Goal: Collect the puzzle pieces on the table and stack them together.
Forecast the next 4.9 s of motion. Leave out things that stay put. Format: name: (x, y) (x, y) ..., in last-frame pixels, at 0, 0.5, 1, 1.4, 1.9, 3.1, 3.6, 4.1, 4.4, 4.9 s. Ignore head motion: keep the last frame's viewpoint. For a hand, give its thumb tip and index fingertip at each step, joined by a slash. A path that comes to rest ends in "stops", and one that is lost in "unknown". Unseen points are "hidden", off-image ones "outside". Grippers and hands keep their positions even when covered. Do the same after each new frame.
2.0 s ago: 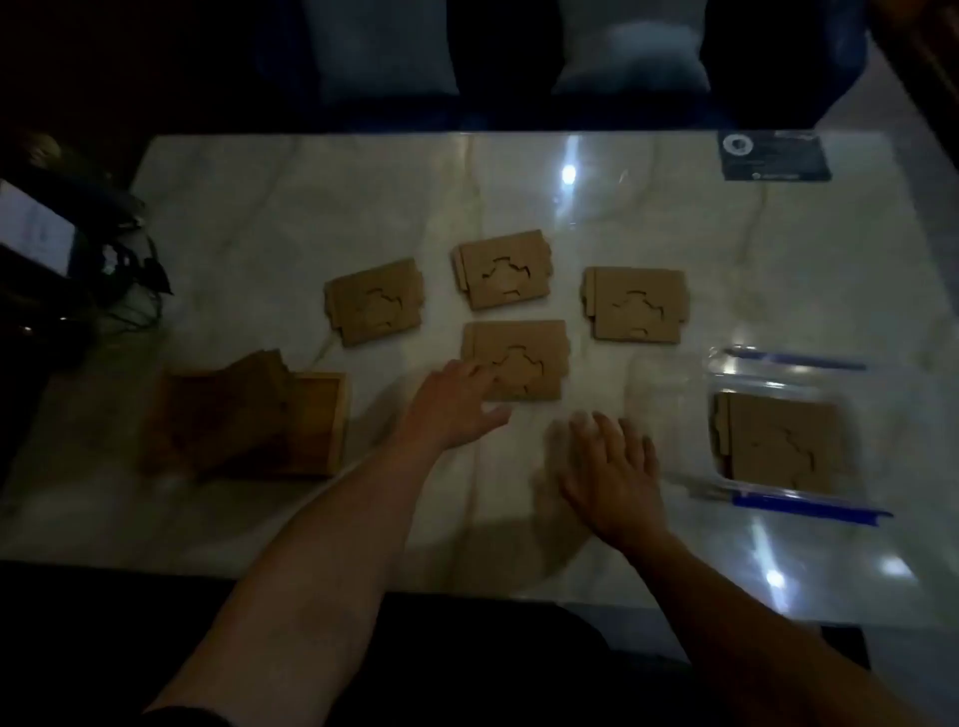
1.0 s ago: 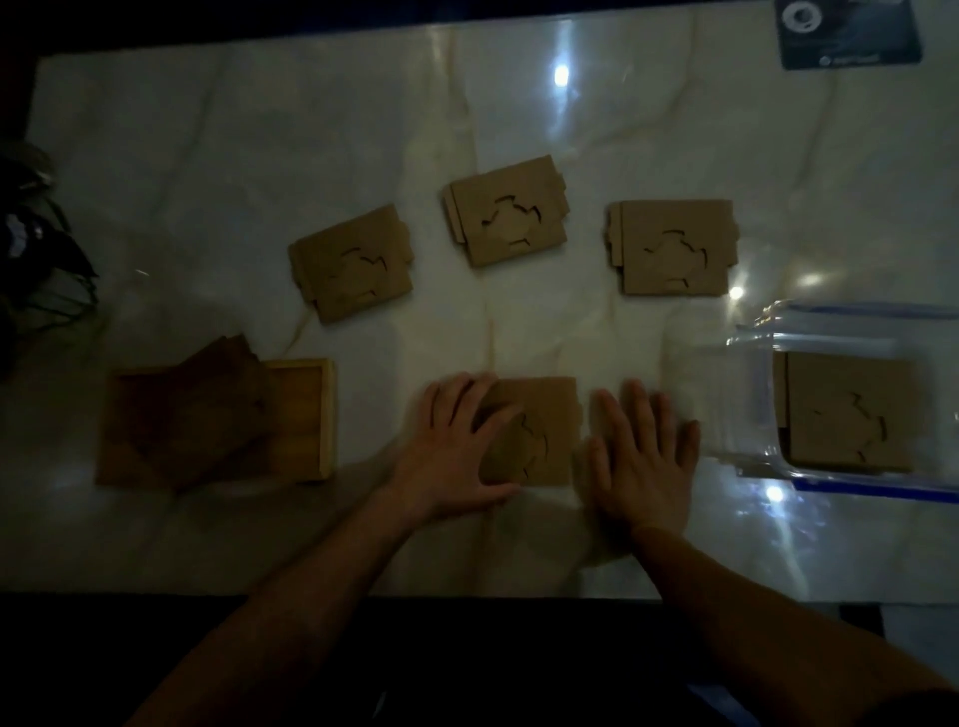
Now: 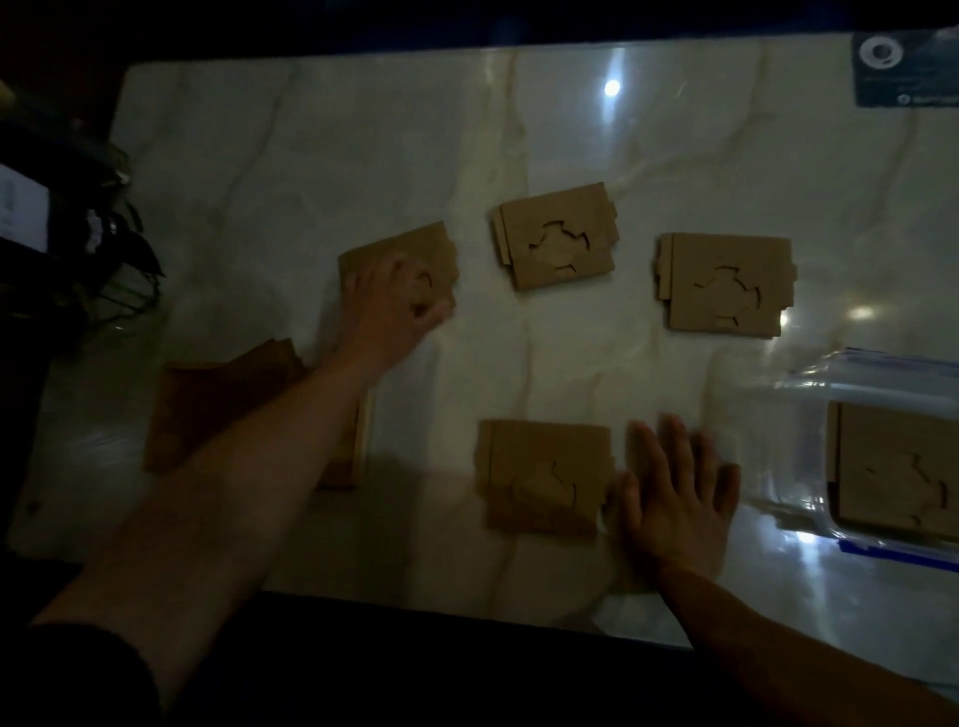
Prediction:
brown cardboard puzzle piece: (399, 276) (398, 280) (420, 305) (516, 453) (545, 480) (542, 478) (542, 478) (542, 478) (542, 478) hidden
brown cardboard puzzle piece: (556, 237) (556, 237) (556, 237) (556, 237) (556, 237) (556, 237) (561, 235) (558, 294) (549, 392) (552, 480)
left hand: (449, 301)/(423, 273) (410, 329)/(406, 246) (444, 356)/(414, 279) (517, 506)/(518, 413) (538, 546)/(553, 458) (556, 341)/(551, 293) (562, 289)/(563, 212) (572, 345)/(552, 273) (554, 443)/(548, 358) (533, 541)/(551, 454)

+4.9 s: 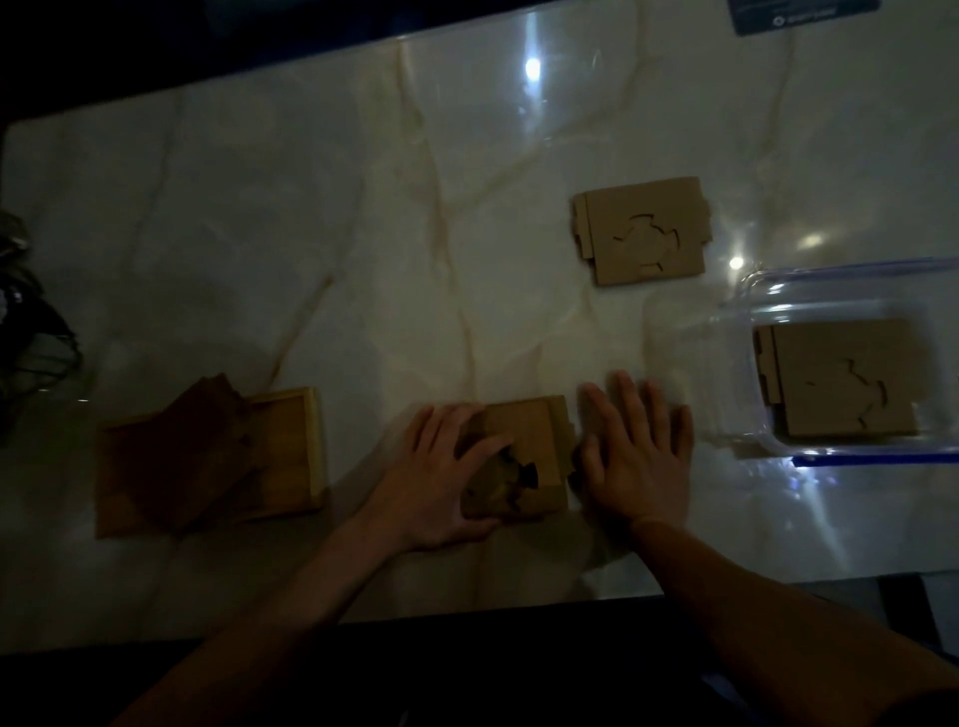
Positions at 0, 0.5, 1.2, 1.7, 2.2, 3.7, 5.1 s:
brown cardboard puzzle piece: (641, 231) (641, 231) (641, 231) (646, 230) (645, 234) (510, 462) (499, 461)
left hand: (501, 522)/(505, 433) (505, 521)/(509, 434) (534, 367)/(523, 325) (623, 288)/(630, 198) (627, 290)/(632, 207) (487, 526)/(496, 435) (453, 466)/(433, 459)
right hand: (588, 438)/(596, 384) (589, 441)/(595, 386) (587, 442)/(594, 384) (585, 442)/(595, 384) (586, 441)/(597, 383) (590, 437)/(599, 383) (558, 450)/(575, 435)

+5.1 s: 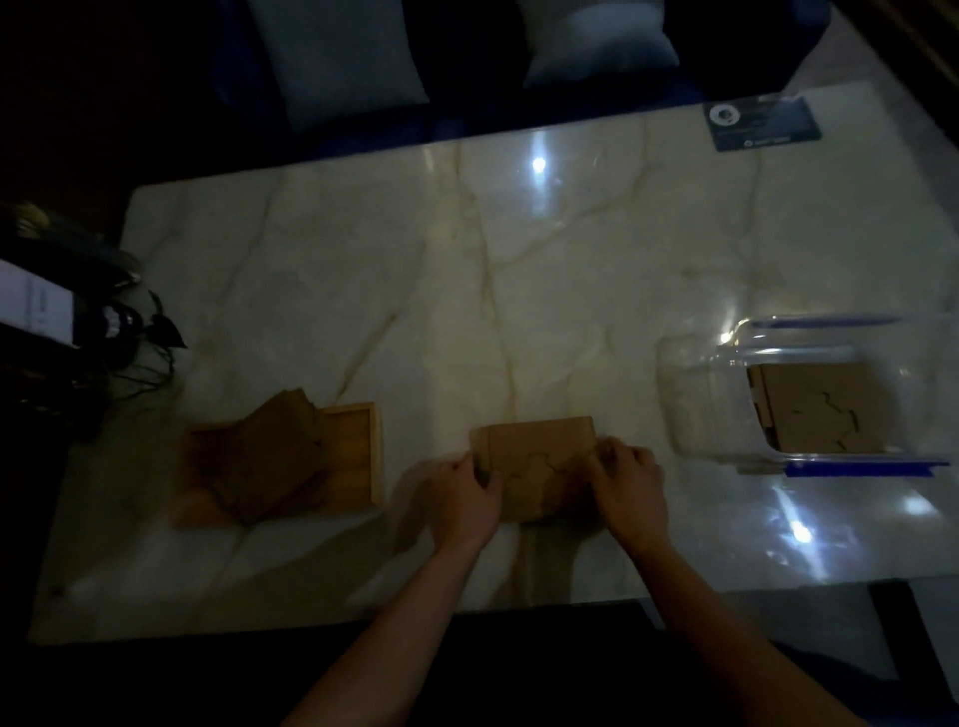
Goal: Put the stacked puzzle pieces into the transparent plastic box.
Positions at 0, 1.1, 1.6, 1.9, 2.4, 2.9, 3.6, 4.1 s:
brown cardboard puzzle piece: (538, 468) (543, 481) (546, 499) (544, 501) (554, 505) (623, 497) (926, 426) (920, 383)
left hand: (499, 470)/(478, 468) (494, 487)/(484, 460) (503, 504)/(491, 491) (506, 505)/(491, 493) (517, 523)/(505, 498) (571, 515)/(561, 491) (790, 425)/(772, 414) (806, 379)/(791, 380)
right hand: (589, 459)/(601, 449) (584, 505)/(585, 476) (593, 510)/(577, 491) (591, 512)/(575, 497) (589, 526)/(589, 495) (654, 525)/(654, 495) (943, 457)/(922, 402) (924, 378)/(919, 365)

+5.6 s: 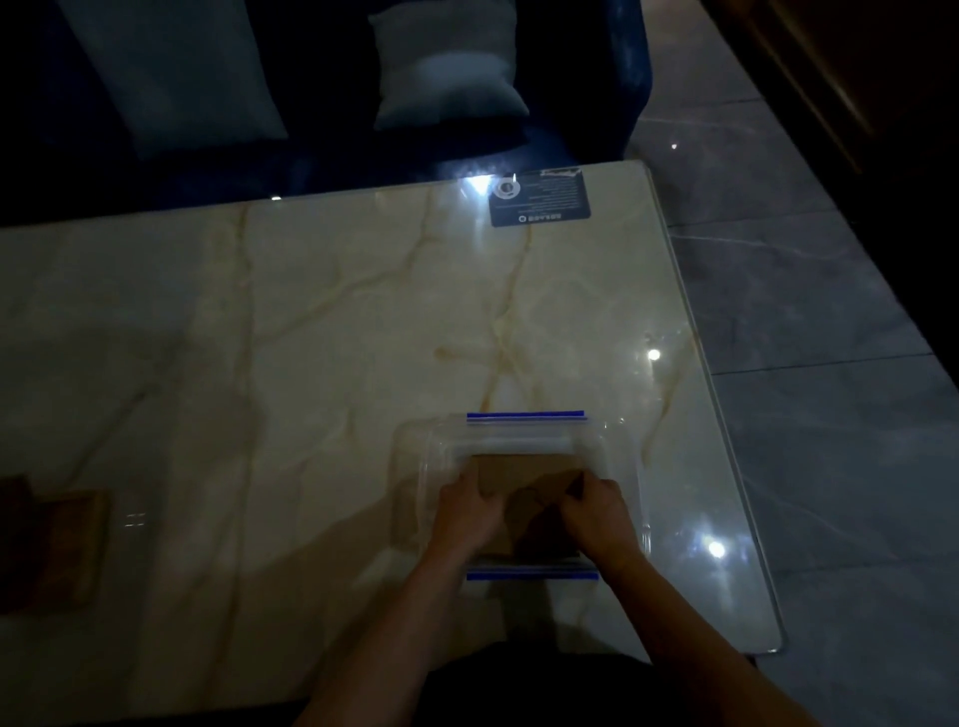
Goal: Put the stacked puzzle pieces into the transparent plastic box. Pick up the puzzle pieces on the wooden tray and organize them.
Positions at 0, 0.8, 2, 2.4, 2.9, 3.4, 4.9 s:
left hand: (498, 491)/(491, 470) (525, 504)/(512, 440) (559, 516)/(558, 446) (556, 517)/(552, 445) (500, 565)/(495, 518) (409, 708)/(402, 670) outside
right hand: (558, 495)/(559, 495) (533, 573)/(554, 498) (554, 563)/(617, 474) (554, 564)/(613, 474) (576, 576)/(582, 530) (513, 688)/(504, 646) (64, 608)/(98, 570)

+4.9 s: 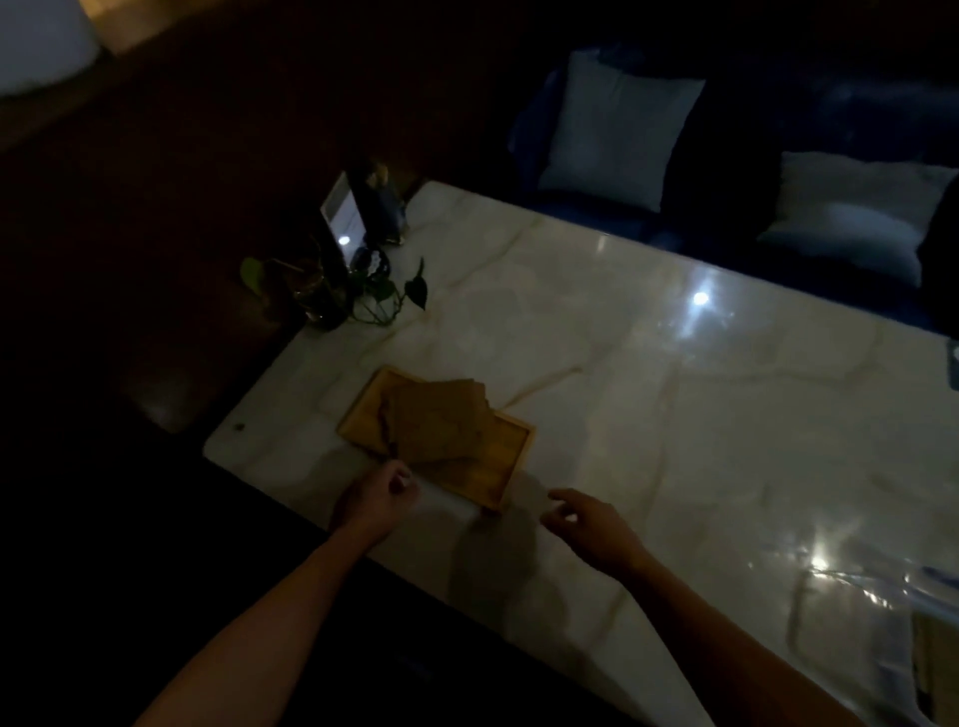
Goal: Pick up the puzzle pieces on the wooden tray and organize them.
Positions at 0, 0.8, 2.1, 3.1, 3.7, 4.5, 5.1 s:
stack of brown cardboard puzzle pieces: (436, 421) (438, 423) (459, 432) (657, 504) (638, 523) (636, 519) (653, 517)
left hand: (417, 490)/(410, 485) (416, 417)/(381, 406) (432, 433)/(401, 417) (611, 496)/(618, 474) (595, 509)/(610, 493) (594, 518)/(609, 494) (637, 545)/(660, 482)
right hand: (542, 515)/(547, 496) (473, 418)/(479, 417) (493, 432)/(494, 432) (692, 538)/(704, 518) (670, 555)/(673, 533) (656, 541)/(668, 514) (656, 538)/(676, 519)

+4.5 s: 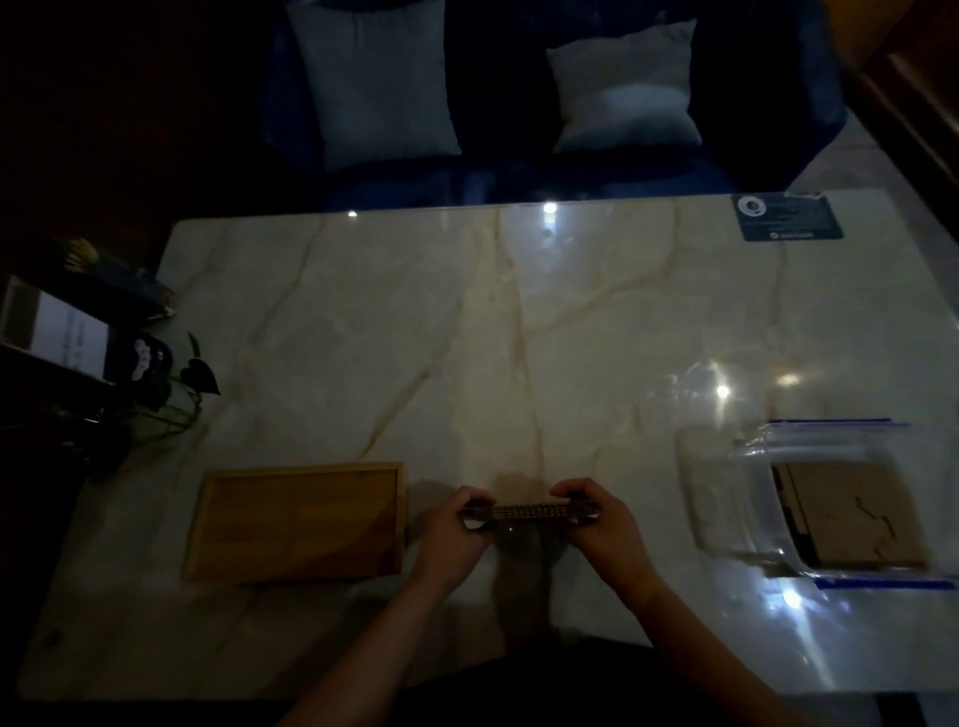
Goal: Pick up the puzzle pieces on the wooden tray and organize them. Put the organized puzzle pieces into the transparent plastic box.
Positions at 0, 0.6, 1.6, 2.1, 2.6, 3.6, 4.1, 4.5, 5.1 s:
stack of brown cardboard puzzle pieces: (530, 514) (540, 513) (531, 513) (536, 508) (539, 516) (543, 533) (554, 584) (603, 615) (836, 582)
left hand: (491, 536)/(494, 506) (530, 560)/(526, 487) (445, 548)/(388, 482) (468, 535)/(414, 473) (490, 530)/(491, 503) (496, 545)/(491, 524) (508, 595)/(497, 556) (547, 619)/(545, 599) (780, 578)/(769, 552)
right hand: (554, 529)/(553, 501) (552, 529)/(562, 503) (550, 531)/(557, 507) (553, 524)/(563, 507) (563, 533)/(571, 514) (570, 557)/(575, 538) (580, 612)/(587, 569) (645, 636)/(645, 574) (905, 588)/(894, 537)

